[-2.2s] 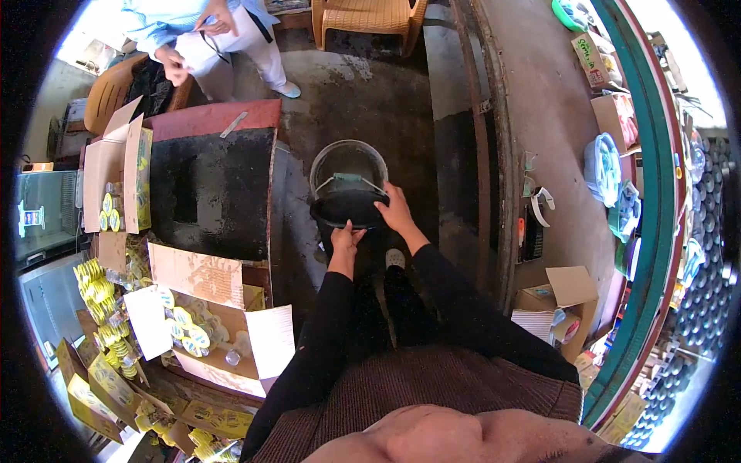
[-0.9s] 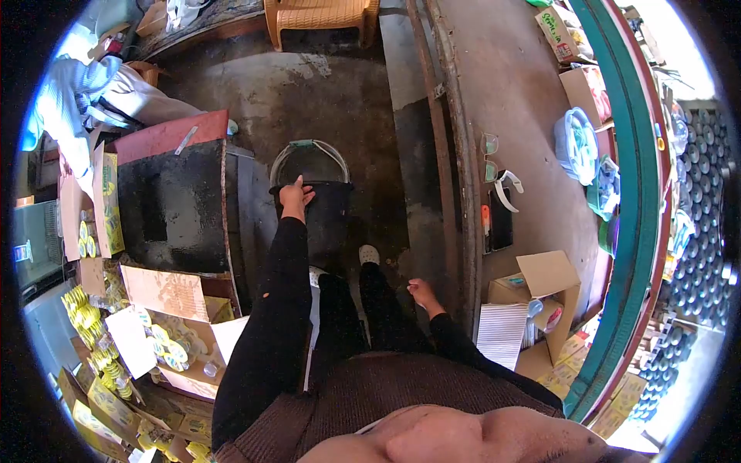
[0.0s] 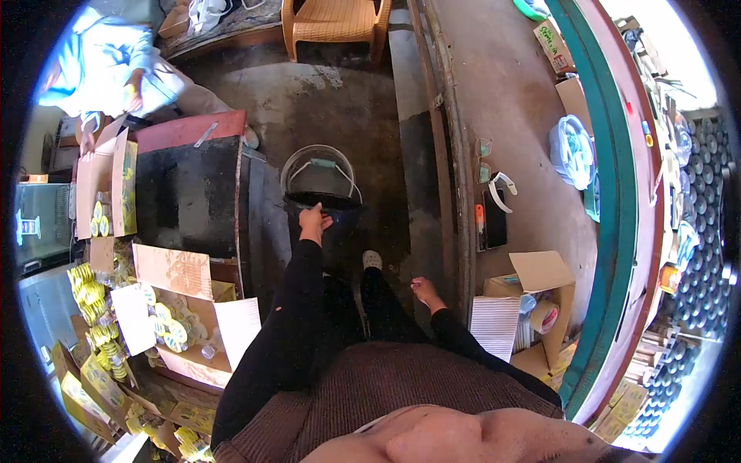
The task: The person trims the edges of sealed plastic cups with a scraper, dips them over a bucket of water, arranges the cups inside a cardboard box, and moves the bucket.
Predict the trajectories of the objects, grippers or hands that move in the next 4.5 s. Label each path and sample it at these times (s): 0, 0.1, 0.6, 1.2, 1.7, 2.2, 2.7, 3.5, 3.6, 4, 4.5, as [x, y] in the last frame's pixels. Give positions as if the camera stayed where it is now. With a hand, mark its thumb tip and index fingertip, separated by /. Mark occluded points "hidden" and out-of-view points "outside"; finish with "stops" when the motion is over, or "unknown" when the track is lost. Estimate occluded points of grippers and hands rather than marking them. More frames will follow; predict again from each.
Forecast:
black bucket with wire handle: [324, 213] [324, 210] [344, 232] [274, 211] [166, 214] [158, 212] [159, 207] [134, 221] [134, 221] [136, 209] [141, 207]
left hand: [318, 199]/[318, 205] [322, 212]/[322, 216] [327, 242]/[325, 244] [212, 248]/[211, 246] [140, 250]/[137, 245] [195, 292]/[181, 283] [202, 293]/[184, 280] [185, 286]/[177, 280] [165, 278]/[161, 274] [146, 245]/[142, 245] [145, 250]/[140, 247]
right hand: [410, 280]/[412, 277] [410, 280]/[411, 276] [410, 265]/[410, 264] [337, 209]/[342, 193] [191, 200]/[199, 184] [178, 205]/[188, 199] [181, 200]/[188, 192] [128, 208]/[127, 189] [125, 236]/[126, 219] [108, 255]/[109, 246] [161, 179]/[169, 145]

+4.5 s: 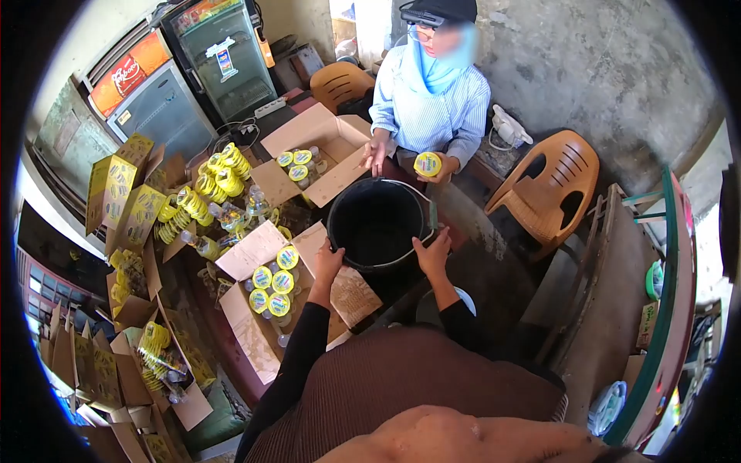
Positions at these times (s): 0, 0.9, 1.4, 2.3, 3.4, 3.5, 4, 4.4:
clear plastic cup with yellow sealed lid: [285, 339] [285, 339] [285, 339] [291, 339] [299, 340] [299, 338] [286, 308] [298, 313]
flat metal scraper blade: hidden hidden hidden hidden [359, 314] [349, 317] [338, 309] [330, 302]
left hand: [344, 246]/[335, 235] [359, 254]/[349, 250] [341, 266]/[335, 261] [283, 335]/[279, 332] [297, 336]/[291, 332] [296, 335]/[289, 331] [269, 310]/[280, 302] [295, 325]/[298, 301]
right hand: [416, 233]/[439, 222] [427, 227]/[434, 227] [444, 228]/[444, 229] [447, 221]/[440, 220] [372, 316]/[375, 311] [363, 320]/[366, 314] [352, 312]/[354, 307] [346, 305]/[349, 300]

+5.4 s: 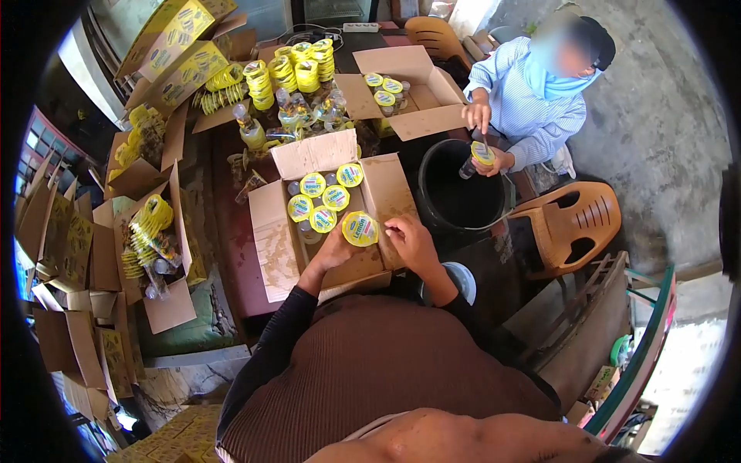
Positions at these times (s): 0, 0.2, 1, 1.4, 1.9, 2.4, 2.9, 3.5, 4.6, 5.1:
clear plastic cup with yellow sealed lid: [360, 230] [360, 232] [357, 229] [357, 231] [360, 235] [361, 232] [347, 239] [348, 240] [347, 242] [343, 245]
flat metal scraper blade: [390, 231] [377, 223] [369, 224] [375, 220] [372, 233] [370, 228] [388, 233] [391, 242] [383, 234] [383, 233]
left hand: [368, 247]/[364, 216] [369, 246]/[364, 218] [368, 244]/[363, 216] [367, 246]/[362, 218] [368, 247]/[365, 220] [369, 248]/[364, 219] [355, 251]/[349, 226] [358, 252]/[352, 229] [358, 252]/[353, 232] [355, 255]/[347, 234]

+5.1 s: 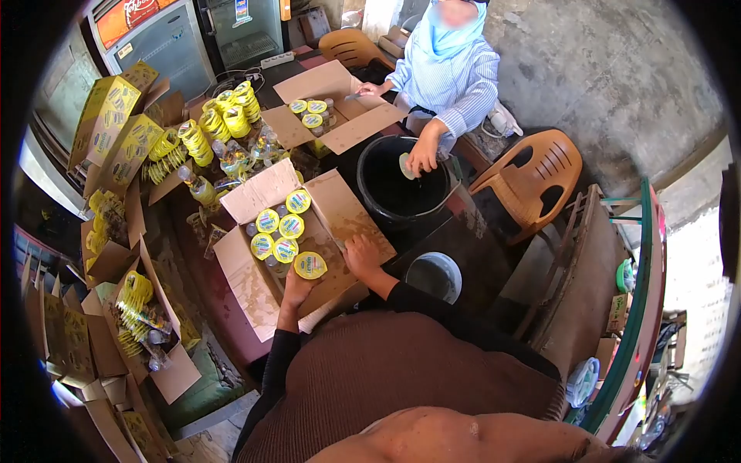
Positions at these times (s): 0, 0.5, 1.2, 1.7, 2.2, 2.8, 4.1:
clear plastic cup with yellow sealed lid: [309, 267] [308, 269] [315, 258] [321, 244] [322, 245] [326, 241] [311, 242]
flat metal scraper blade: [343, 245] [344, 236] [345, 236] [321, 238] [319, 247] [325, 235] [341, 232]
left hand: [323, 274]/[310, 256] [321, 276]/[307, 257] [329, 266]/[318, 245] [335, 252]/[323, 231] [332, 252]/[322, 233] [338, 241]/[321, 228] [327, 243]/[303, 225]
right hand: [346, 247]/[350, 244] [351, 233]/[352, 235] [351, 238]/[354, 232] [345, 236]/[339, 231] [340, 242]/[334, 240] [338, 235]/[337, 233] [351, 229]/[350, 230]

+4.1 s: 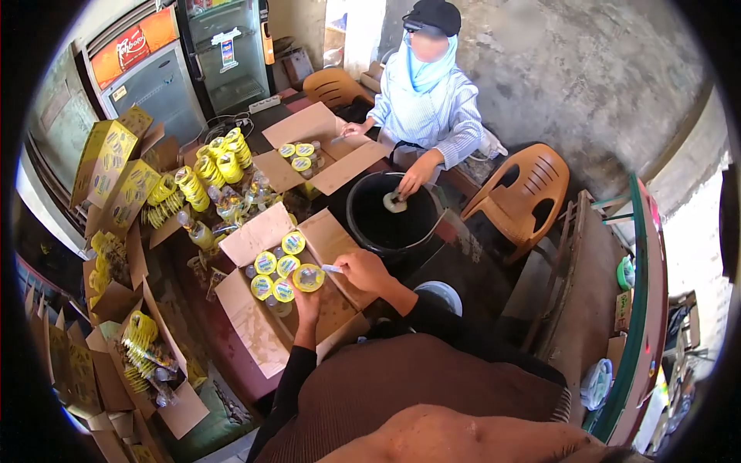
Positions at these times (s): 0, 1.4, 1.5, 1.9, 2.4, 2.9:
clear plastic cup with yellow sealed lid: [308, 280] [373, 212] [375, 210] [387, 213] stops
flat metal scraper blade: [332, 269] [378, 263] [401, 255] [401, 255] hidden hidden
left hand: [323, 281]/[299, 265] [387, 213]/[371, 198] [388, 211]/[376, 197] [399, 213]/[385, 199] [390, 200]/[383, 199] [379, 194]/[376, 197]
right hand: [345, 266]/[344, 266] [370, 273]/[364, 262] [385, 252]/[381, 248] [393, 198]/[385, 200] [392, 195]/[383, 193] [397, 222]/[394, 199]

